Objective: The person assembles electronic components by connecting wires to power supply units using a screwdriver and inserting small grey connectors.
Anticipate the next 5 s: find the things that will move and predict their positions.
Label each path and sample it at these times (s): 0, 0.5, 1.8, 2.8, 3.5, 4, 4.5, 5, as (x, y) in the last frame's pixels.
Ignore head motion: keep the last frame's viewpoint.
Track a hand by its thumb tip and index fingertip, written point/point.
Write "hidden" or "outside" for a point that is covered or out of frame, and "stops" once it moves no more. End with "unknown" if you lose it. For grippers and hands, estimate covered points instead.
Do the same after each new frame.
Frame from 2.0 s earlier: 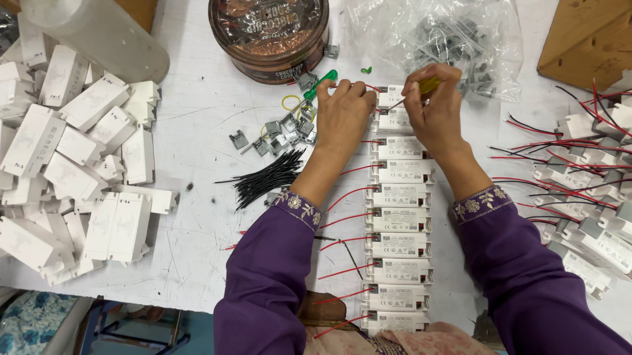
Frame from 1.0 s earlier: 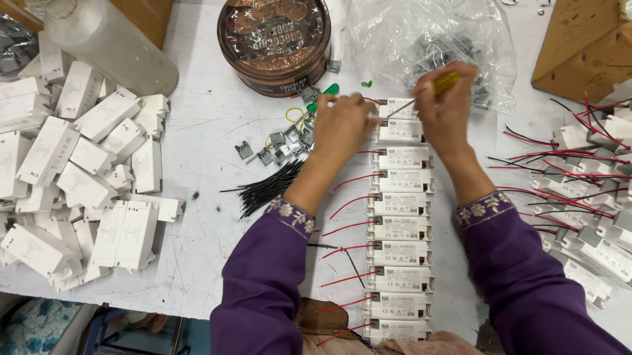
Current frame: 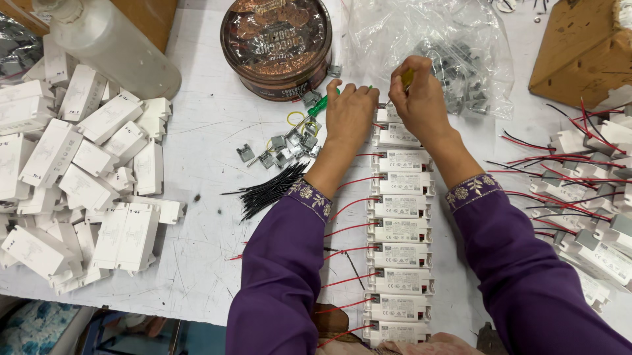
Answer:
yellow-handled screwdriver: (405, 80) (412, 77) (415, 68) (427, 63) (595, 262) (438, 311) (510, 270) (484, 275)
bunch of black wires: (270, 187) (270, 187) (270, 187) (270, 187) (270, 187) (270, 187) (274, 185) (272, 171)
short red wire: (376, 103) (374, 96) (381, 96) (381, 94) (353, 136) stops
white power supply unit: (399, 333) (399, 333) (399, 333) (399, 333) (399, 333) (398, 339) (392, 352) (392, 352)
left hand: (368, 101)/(372, 102) (362, 88)/(365, 86) (368, 90)/(373, 93) (378, 93)/(378, 90) (330, 277)/(329, 241) (384, 339)/(389, 334) (282, 191)/(270, 179) (276, 173)/(270, 165)
right hand: (395, 76)/(407, 65) (401, 72)/(415, 60) (405, 62)/(419, 52) (417, 56)/(434, 36) (608, 245)/(584, 252) (425, 314)/(412, 321) (526, 248)/(503, 273) (500, 256)/(482, 272)

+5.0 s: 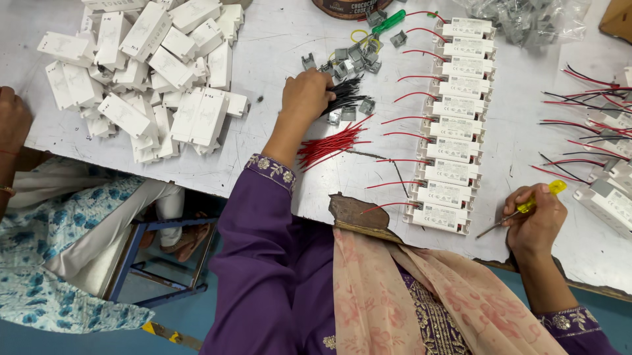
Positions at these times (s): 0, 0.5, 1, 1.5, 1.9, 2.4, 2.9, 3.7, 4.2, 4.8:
yellow-handled screwdriver: (526, 206) (524, 207) (526, 207) (502, 172) (447, 161) (498, 172) (553, 205) (481, 218) (460, 229) (458, 229)
bunch of black wires: (331, 94) (318, 70) (299, 62) (340, 82) (410, 130) (383, 137) (382, 191) (391, 209) (393, 211) (395, 212)
left hand: (333, 96)/(329, 89) (324, 56)/(324, 60) (304, 32)/(311, 47) (324, 48)/(340, 62) (425, 114)/(423, 118) (391, 142)/(392, 149) (393, 197)/(383, 190) (396, 218)/(389, 209) stops
right hand: (545, 186)/(523, 204) (543, 188)/(521, 206) (543, 189)/(522, 207) (510, 152)/(461, 133) (448, 141)/(414, 131) (516, 149)/(483, 151) (530, 202)/(577, 196) (469, 219)/(502, 207) (447, 232)/(469, 222) (447, 231)/(466, 222)

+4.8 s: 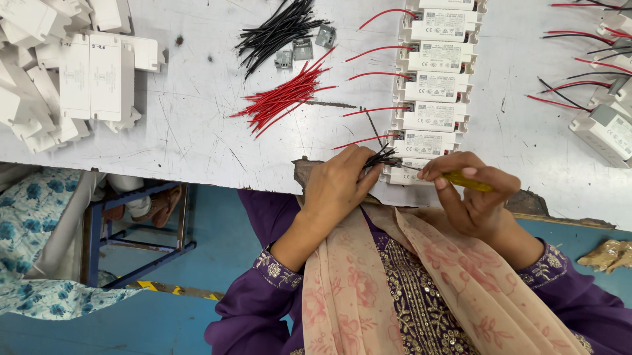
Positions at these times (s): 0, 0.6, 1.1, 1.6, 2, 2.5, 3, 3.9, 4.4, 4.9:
yellow-handled screwdriver: (455, 177) (446, 181) (449, 178) (487, 142) (470, 133) (465, 133) (450, 154) (447, 159) (442, 162) (456, 143)
bunch of black wires: (376, 159) (381, 164) (384, 161) (350, 141) (371, 131) (377, 130) (383, 130) (386, 135) (385, 133) (381, 128)
left hand: (379, 169)/(372, 158) (382, 173)/(371, 161) (381, 173)/(372, 162) (354, 146)/(346, 143) (383, 141)/(372, 128) (379, 140)/(374, 121) (380, 139)/(375, 128) (383, 146)/(376, 130) (380, 145)/(377, 128) (382, 136)/(375, 129)
right hand: (440, 176)/(467, 173) (433, 175)/(458, 178) (430, 172)/(459, 178) (470, 142)/(512, 125) (457, 134)/(493, 110) (449, 137)/(482, 115) (432, 150)/(463, 148) (429, 150)/(460, 156) (427, 159)/(423, 155) (441, 137)/(473, 138)

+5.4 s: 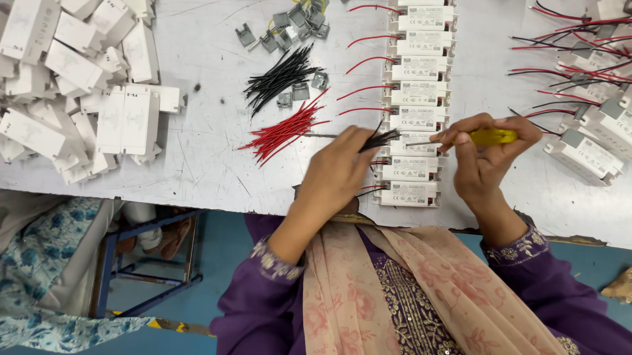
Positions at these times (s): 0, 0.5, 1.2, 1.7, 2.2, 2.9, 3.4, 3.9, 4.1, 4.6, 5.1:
yellow-handled screwdriver: (474, 138) (454, 132) (448, 139) (446, 140) (433, 138) (442, 125) (457, 97) (442, 106) (440, 109) (431, 115) (428, 124)
bunch of black wires: (376, 140) (369, 135) (369, 137) (373, 135) (376, 136) (358, 126) (370, 105) (362, 114) (364, 115) (370, 119) (377, 122)
left hand: (373, 149)/(374, 137) (373, 144)/(366, 131) (376, 143)/(369, 139) (376, 141)/(369, 136) (377, 144)/(370, 134) (366, 128)/(365, 129) (372, 110)/(367, 103) (370, 119)/(365, 118) (371, 118)/(365, 115) (372, 126)/(364, 118) (378, 130)/(370, 122)
right hand: (458, 129)/(490, 129) (436, 128)/(465, 122) (434, 135)/(459, 133) (431, 137)/(455, 133) (420, 138)/(446, 133) (429, 126)/(450, 116) (443, 98)/(477, 81) (431, 109)/(459, 91) (430, 111)/(457, 97) (419, 116)/(441, 105) (415, 120)/(436, 117)

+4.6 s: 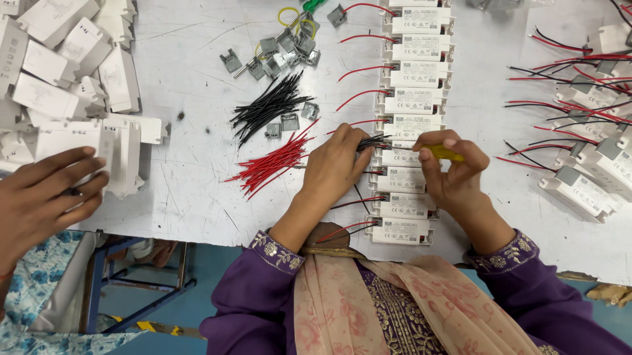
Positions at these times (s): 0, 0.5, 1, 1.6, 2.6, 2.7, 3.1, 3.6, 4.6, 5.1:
yellow-handled screwdriver: (436, 153) (432, 161) (491, 128) (467, 112) (436, 121) (438, 119) (437, 122) (456, 89) (441, 93) (428, 100)
bunch of black wires: (368, 143) (376, 147) (342, 115) (369, 114) (372, 121) (373, 120) (373, 123) (371, 100) (374, 101) (376, 102)
left hand: (370, 152)/(362, 141) (377, 156)/(369, 146) (342, 123)/(341, 122) (376, 123)/(368, 112) (371, 128)/(365, 122) (371, 128)/(365, 121) (373, 130)/(368, 124) (372, 108)/(369, 100) stops
right hand: (423, 149)/(448, 146) (418, 152)/(441, 158) (468, 119)/(510, 111) (450, 106)/(487, 95) (420, 117)/(444, 112) (423, 114)/(446, 109) (422, 115)/(446, 115) (438, 84)/(469, 72) (422, 90)/(449, 76) (414, 99)/(437, 88)

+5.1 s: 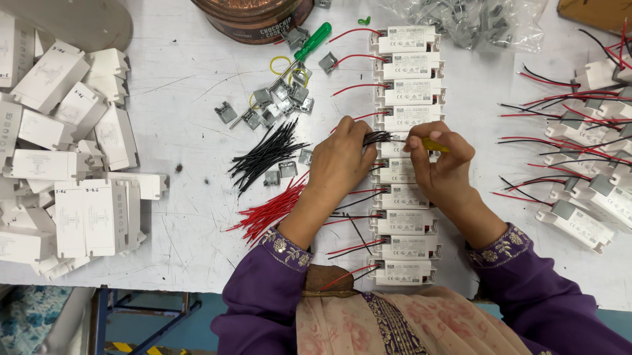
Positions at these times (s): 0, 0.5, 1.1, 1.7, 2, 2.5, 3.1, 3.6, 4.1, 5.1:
yellow-handled screwdriver: (428, 144) (443, 129) (451, 98) (435, 100) (429, 101) (431, 99) (446, 87) (493, 49) (448, 50) (428, 61)
bunch of black wires: (374, 138) (357, 134) (372, 99) (376, 109) (380, 107) (383, 105) (371, 101) (375, 84) (367, 71) (378, 75)
left hand: (373, 148)/(365, 135) (372, 138)/(366, 136) (372, 110)/(364, 98) (373, 120)/(363, 107) (375, 120)/(366, 104) (377, 120)/(371, 102) (377, 110)/(370, 101) (378, 91)/(369, 82) (372, 80)/(364, 68) (372, 86)/(368, 74)
right hand: (413, 140)/(436, 135) (425, 127)/(451, 121) (434, 94)/(467, 77) (417, 98)/(443, 83) (414, 98)/(436, 88) (416, 96)/(440, 88) (428, 81)/(457, 74) (476, 42)/(514, 24) (431, 45)/(459, 28) (411, 62)/(434, 43)

